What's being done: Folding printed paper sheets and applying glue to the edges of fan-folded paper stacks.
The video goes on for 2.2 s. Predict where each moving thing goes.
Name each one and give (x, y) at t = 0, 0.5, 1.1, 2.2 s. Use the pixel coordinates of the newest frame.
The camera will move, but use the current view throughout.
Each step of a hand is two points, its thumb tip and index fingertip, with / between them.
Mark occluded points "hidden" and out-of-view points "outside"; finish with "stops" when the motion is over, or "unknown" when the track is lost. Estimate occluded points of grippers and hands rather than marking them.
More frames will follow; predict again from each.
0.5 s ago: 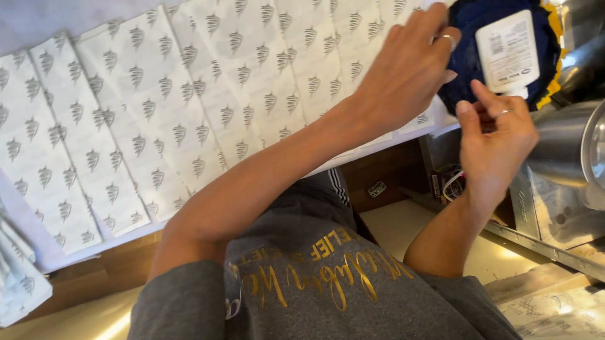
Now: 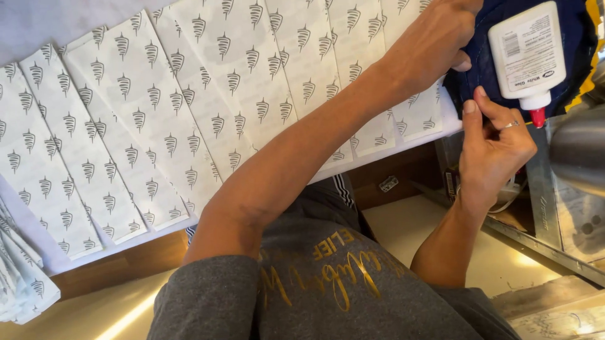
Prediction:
dark blue cloth mat with yellow trim: (520, 55) (518, 47) (513, 50) (438, 74)
left hand: (465, 64)/(447, 46) (457, 51)/(454, 71) (456, 49)/(465, 39) (114, 109)/(114, 132)
right hand: (472, 102)/(481, 92) (464, 105)/(486, 84) (475, 102)/(483, 104) (422, 120)/(432, 102)

